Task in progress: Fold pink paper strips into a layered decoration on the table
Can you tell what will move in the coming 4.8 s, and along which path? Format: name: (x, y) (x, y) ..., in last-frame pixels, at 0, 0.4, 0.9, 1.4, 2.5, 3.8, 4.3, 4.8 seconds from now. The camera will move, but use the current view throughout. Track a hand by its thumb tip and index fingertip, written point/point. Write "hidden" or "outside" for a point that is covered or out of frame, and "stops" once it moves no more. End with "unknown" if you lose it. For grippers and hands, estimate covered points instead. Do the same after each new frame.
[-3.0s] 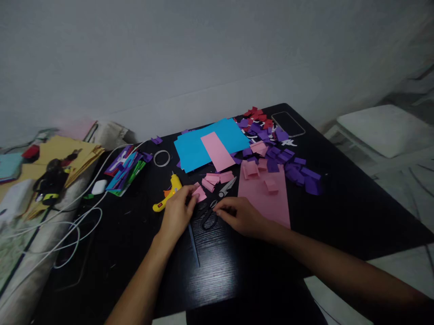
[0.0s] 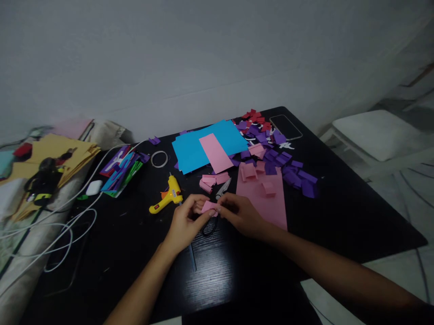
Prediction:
small folded pink paper piece: (210, 208) (212, 207) (212, 212) (215, 215) (216, 208) (216, 212) (216, 209) (215, 208)
left hand: (228, 214)/(224, 205) (227, 214)/(226, 203) (233, 225)/(228, 207) (236, 229)/(229, 210) (228, 218)/(233, 208) (231, 222)/(235, 207) (232, 222)/(233, 205) (231, 220)/(231, 205)

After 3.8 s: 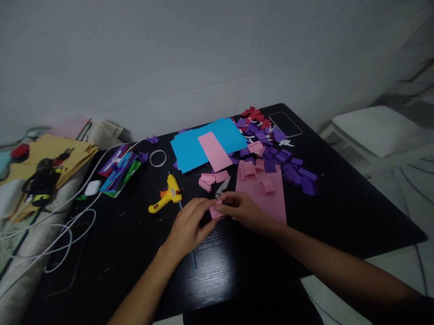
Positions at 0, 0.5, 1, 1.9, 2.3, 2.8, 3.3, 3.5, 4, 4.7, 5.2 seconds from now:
small folded pink paper piece: (216, 210) (216, 208) (214, 206) (193, 193) stops
long pink paper strip: (215, 151) (215, 151) (215, 151) (210, 152) (196, 168) (179, 201) (183, 223) (203, 224) (208, 227) (214, 217) (210, 235)
left hand: (231, 221)/(234, 205) (232, 220)/(233, 203) (230, 219)/(230, 204) (211, 199)/(207, 189) (210, 200)/(210, 190) (195, 201)/(200, 183) (218, 216)/(225, 205) (244, 232)/(239, 213) (244, 233)/(239, 214) (230, 222)/(236, 215) (217, 202)/(241, 218)
right hand: (228, 212)/(232, 212) (229, 208)/(234, 211) (228, 214)/(232, 208) (241, 171)/(241, 166) (250, 178)/(248, 176) (229, 224)/(230, 212) (227, 204)/(228, 199) (221, 210)/(226, 200) (224, 214)/(231, 198) (237, 185)/(243, 193) (230, 196)/(238, 203)

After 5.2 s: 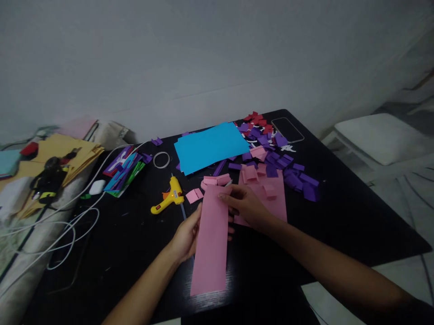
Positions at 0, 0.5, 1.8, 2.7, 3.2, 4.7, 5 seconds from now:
long pink paper strip: (212, 237) (204, 231) (205, 244) (206, 252) (201, 259) (197, 255) (198, 256)
left hand: (219, 204)/(242, 221) (210, 202)/(238, 227) (235, 215)/(235, 221) (229, 210)/(228, 219) (228, 213)/(228, 219) (228, 216)/(227, 222) (228, 217)/(225, 224)
right hand: (232, 199)/(240, 206) (231, 202)/(238, 208) (229, 208)/(232, 207) (228, 215)/(230, 211) (227, 219)/(227, 211) (228, 221)/(228, 214) (228, 222)/(228, 215)

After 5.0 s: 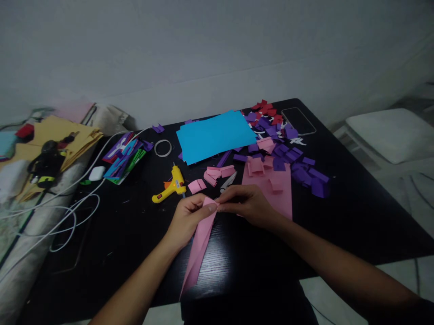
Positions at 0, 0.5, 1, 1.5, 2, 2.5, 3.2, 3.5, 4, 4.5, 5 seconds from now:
left hand: (232, 208)/(228, 215) (232, 209)/(227, 217) (233, 210)/(228, 216) (231, 208)/(228, 214) (231, 209)/(226, 215) (231, 208)/(228, 214) (231, 208)/(227, 215) (231, 208)/(225, 215) (230, 207)/(226, 213) (232, 206)/(230, 214) (226, 200)/(224, 214)

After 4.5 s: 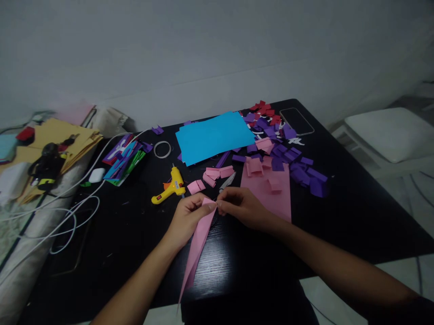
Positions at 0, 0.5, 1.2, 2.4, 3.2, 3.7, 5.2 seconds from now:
long pink paper strip: (197, 247) (200, 247) (200, 242) (204, 177) (235, 243) (234, 245) (239, 245)
left hand: (231, 207)/(229, 214) (225, 201)/(223, 214) (228, 201)/(226, 213) (195, 184)/(196, 190) (234, 213)/(228, 225) (234, 215)/(229, 227) (228, 215)/(231, 211)
right hand: (230, 207)/(233, 212) (231, 207)/(234, 210) (233, 203)/(237, 207) (256, 174)/(261, 182) (230, 208)/(237, 209) (229, 211)/(232, 212) (227, 213)/(230, 215)

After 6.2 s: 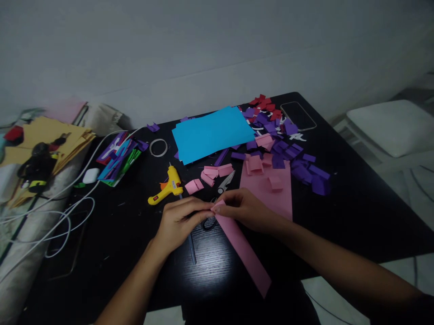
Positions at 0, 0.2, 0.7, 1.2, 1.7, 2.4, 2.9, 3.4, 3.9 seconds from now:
long pink paper strip: (241, 246) (242, 247) (243, 247) (243, 247) (243, 247) (242, 246) (238, 247) (238, 248) (235, 238)
left hand: (227, 217)/(232, 212) (227, 218)/(231, 211) (226, 218)/(231, 211) (227, 218)/(231, 211) (227, 218)/(232, 211) (226, 211)/(223, 217) (223, 207)/(221, 216) (224, 209)/(222, 217) (220, 204)/(218, 212)
right hand: (228, 213)/(228, 218) (228, 213)/(229, 218) (228, 213)/(229, 218) (229, 213)/(228, 218) (229, 213)/(229, 218) (228, 211)/(231, 217) (226, 208)/(238, 218) (227, 204)/(236, 214) (226, 209)/(242, 216)

